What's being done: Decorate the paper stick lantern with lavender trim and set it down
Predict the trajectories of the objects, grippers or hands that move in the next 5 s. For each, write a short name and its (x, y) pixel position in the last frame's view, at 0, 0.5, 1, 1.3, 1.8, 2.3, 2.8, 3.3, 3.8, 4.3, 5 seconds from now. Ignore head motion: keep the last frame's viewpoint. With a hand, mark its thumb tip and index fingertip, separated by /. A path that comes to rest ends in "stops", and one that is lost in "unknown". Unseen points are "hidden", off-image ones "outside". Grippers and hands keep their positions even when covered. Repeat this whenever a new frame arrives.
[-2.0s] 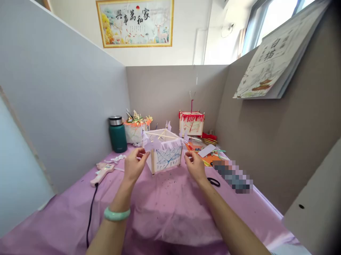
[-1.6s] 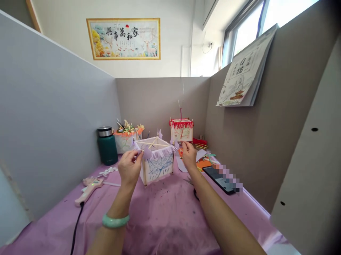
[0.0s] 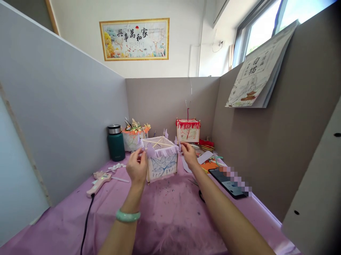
paper stick lantern with lavender trim: (160, 157) (160, 151) (162, 155) (152, 151) (156, 150) (157, 153) (158, 154) (157, 153) (158, 153) (159, 154) (161, 154)
left hand: (144, 152)/(142, 150) (145, 166)/(144, 168) (146, 169)/(146, 169) (141, 168)/(139, 168) (143, 167)/(142, 166) (145, 169)/(142, 169) (146, 169)/(142, 169) (146, 169)/(142, 169) (146, 169)/(142, 169) stops
right hand: (182, 146)/(179, 144) (176, 167)/(175, 167) (175, 176)/(175, 177) (170, 174)/(169, 174) (172, 172)/(172, 171) (174, 174)/(174, 174) (175, 174)/(174, 175) (175, 175)/(174, 174) (175, 175)/(175, 174) (175, 175)/(175, 175) (176, 172)/(175, 173)

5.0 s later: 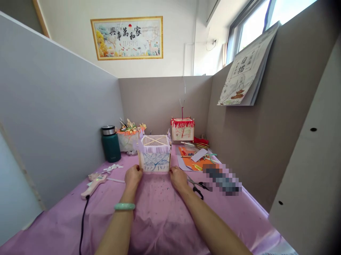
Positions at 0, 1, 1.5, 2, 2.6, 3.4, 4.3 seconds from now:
paper stick lantern with lavender trim: (156, 154) (161, 152) (154, 153) (159, 152) (164, 147) (166, 144) (159, 153)
left hand: (141, 169)/(140, 169) (143, 158)/(141, 153) unknown
right hand: (171, 171)/(170, 171) (160, 171)/(163, 169) (162, 170)/(162, 170) (174, 166)/(173, 165) (177, 164)/(176, 164) (177, 164)/(176, 164) (156, 179)/(155, 180)

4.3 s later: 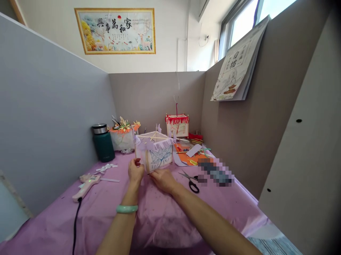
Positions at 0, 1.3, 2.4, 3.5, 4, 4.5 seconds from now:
paper stick lantern with lavender trim: (154, 151) (140, 144) (154, 147) stops
left hand: (141, 165)/(140, 160) (131, 163)/(131, 160) (143, 164)/(146, 162) (149, 166)/(148, 164) (146, 164)/(144, 163) (142, 164)/(140, 163)
right hand: (152, 177)/(151, 177) (159, 164)/(155, 156) (171, 159)/(169, 156) (158, 174)/(151, 171) (161, 170)/(156, 169) (169, 165)/(167, 161)

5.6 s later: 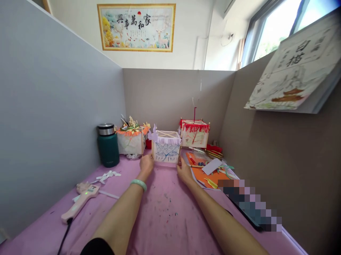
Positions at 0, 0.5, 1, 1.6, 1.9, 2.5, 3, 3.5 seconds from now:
left hand: (153, 157)/(153, 156) (156, 158)/(157, 159) (158, 158)/(157, 159) (156, 158)/(156, 158) (155, 158)/(155, 158) (156, 158)/(157, 158) (158, 163)/(157, 161) (175, 235)/(169, 207)
right hand: (177, 165)/(178, 155) (178, 159)/(178, 151) (176, 158)/(177, 149) (176, 159)/(176, 149) (179, 153)/(177, 147) (177, 160)/(176, 156) (175, 170)/(172, 168) (177, 233)/(175, 207)

